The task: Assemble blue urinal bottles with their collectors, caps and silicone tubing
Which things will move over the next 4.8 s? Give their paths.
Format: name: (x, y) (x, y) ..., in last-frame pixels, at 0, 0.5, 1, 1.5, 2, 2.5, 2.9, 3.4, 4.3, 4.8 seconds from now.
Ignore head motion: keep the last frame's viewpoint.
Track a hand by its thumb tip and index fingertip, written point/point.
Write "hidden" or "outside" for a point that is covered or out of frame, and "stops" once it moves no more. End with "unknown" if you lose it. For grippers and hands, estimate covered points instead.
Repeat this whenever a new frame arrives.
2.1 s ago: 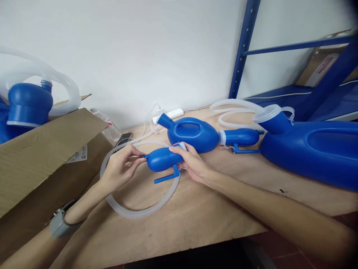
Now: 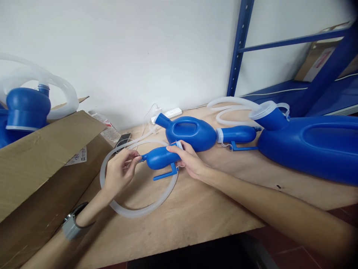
left hand: (140, 155)/(138, 158) (144, 154)/(137, 160) (144, 160)/(142, 164) (145, 164)/(145, 166) (144, 159)/(141, 161) (145, 163)/(143, 158) (144, 165)/(144, 161) (144, 170)/(135, 173) (143, 169)/(141, 174) (139, 165)/(141, 167)
right hand: (164, 146)/(172, 147) (165, 146)/(171, 146) (164, 155)/(170, 146) (165, 157)/(170, 147) (164, 150)/(170, 146) (165, 145)/(172, 144) (166, 147)/(173, 148) (165, 147)/(172, 147) (167, 147)/(175, 146) (169, 142)/(175, 134)

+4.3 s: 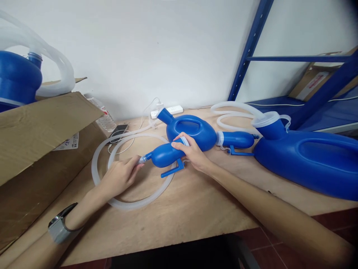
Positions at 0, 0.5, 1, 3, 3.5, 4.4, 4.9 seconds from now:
small blue collector cup with white lid: (168, 154) (168, 147) (158, 158) (120, 192) stops
translucent corrugated tube with cap: (131, 206) (130, 205) (130, 204) hidden hidden (153, 196) (162, 191)
blue urinal bottle with handle: (192, 131) (192, 131) (192, 131) (182, 129) stops
left hand: (140, 163)/(137, 168) (137, 158)/(137, 161) (147, 170)/(144, 150) unknown
right hand: (169, 143)/(176, 143) (172, 138)/(179, 131) (162, 151)/(169, 144) (181, 119)/(182, 115) (183, 118)/(183, 115) stops

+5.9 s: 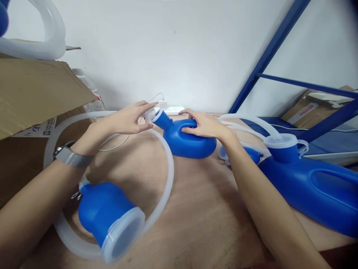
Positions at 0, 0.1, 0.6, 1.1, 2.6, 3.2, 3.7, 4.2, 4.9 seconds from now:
translucent corrugated tube with cap: (164, 198) (165, 199) (166, 194) (165, 191) (166, 193) (165, 191) (165, 193) (166, 193) (167, 191)
left hand: (157, 125)/(158, 103) (161, 129)/(160, 105) (163, 129)/(159, 105) (157, 124)/(157, 106) (150, 123)/(162, 95) (157, 123)/(154, 112) (155, 127)/(142, 123) (153, 128)/(146, 123) (157, 129)/(145, 125)
right hand: (181, 130)/(178, 115) (177, 134)/(171, 113) (163, 127)/(154, 112) (165, 129)/(159, 110) (164, 126)/(155, 111) stops

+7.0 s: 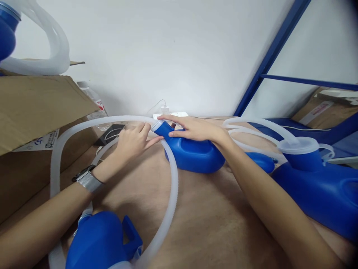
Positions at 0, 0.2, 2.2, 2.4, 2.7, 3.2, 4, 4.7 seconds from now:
translucent corrugated tube with cap: (173, 199) (174, 199) (170, 185) (172, 185) (177, 186) (176, 186) (177, 187) (182, 189)
left hand: (161, 137)/(148, 131) (160, 136)/(147, 130) (170, 174)/(153, 103) (169, 172)/(154, 103) (172, 169)/(160, 106) (174, 169)/(158, 120) (172, 172)/(161, 122) (170, 157)/(165, 129)
right hand: (168, 135)/(157, 117) (166, 140)/(156, 118) (175, 118)/(169, 96) (174, 117)/(168, 98) (168, 120)/(164, 100) (169, 120)/(166, 102) (170, 122)/(165, 103) (175, 134)/(166, 108)

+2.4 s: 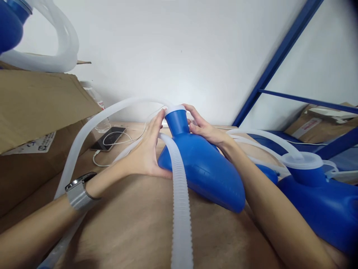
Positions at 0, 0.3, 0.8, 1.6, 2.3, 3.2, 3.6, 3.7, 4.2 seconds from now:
translucent corrugated tube with cap: (181, 199) (186, 199) (185, 200) (186, 201) (188, 202) (190, 215) (200, 214) (199, 216) (201, 219)
left hand: (175, 182)/(165, 110) (178, 179)/(170, 113) (182, 181)/(168, 127) (178, 183)/(170, 129) (173, 166)/(172, 136) (176, 131)/(176, 128) (179, 134)/(186, 131) (178, 134)/(182, 136) (179, 137)/(176, 138)
right hand: (184, 125)/(175, 105) (178, 128)/(172, 107) (178, 128)/(174, 109) (180, 130)/(174, 111) (183, 142)/(173, 115) (183, 148)/(170, 136) (184, 144)/(177, 131) (185, 139)/(180, 137) (185, 140)/(178, 140)

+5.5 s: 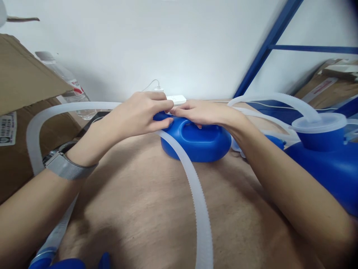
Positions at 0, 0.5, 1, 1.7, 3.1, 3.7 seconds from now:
translucent corrugated tube with cap: (198, 196) (197, 195) (197, 195) (196, 195) (194, 188) (194, 189)
left hand: (171, 118)/(167, 120) (167, 111)/(169, 114) (167, 112)/(166, 114) (168, 111)/(167, 114) (173, 111)/(165, 115) (171, 111)/(165, 114)
right hand: (165, 111)/(174, 123) (165, 116)/(185, 123) (168, 116)/(186, 121) (167, 116)/(188, 118) (172, 118)/(179, 119) (170, 121)/(177, 112)

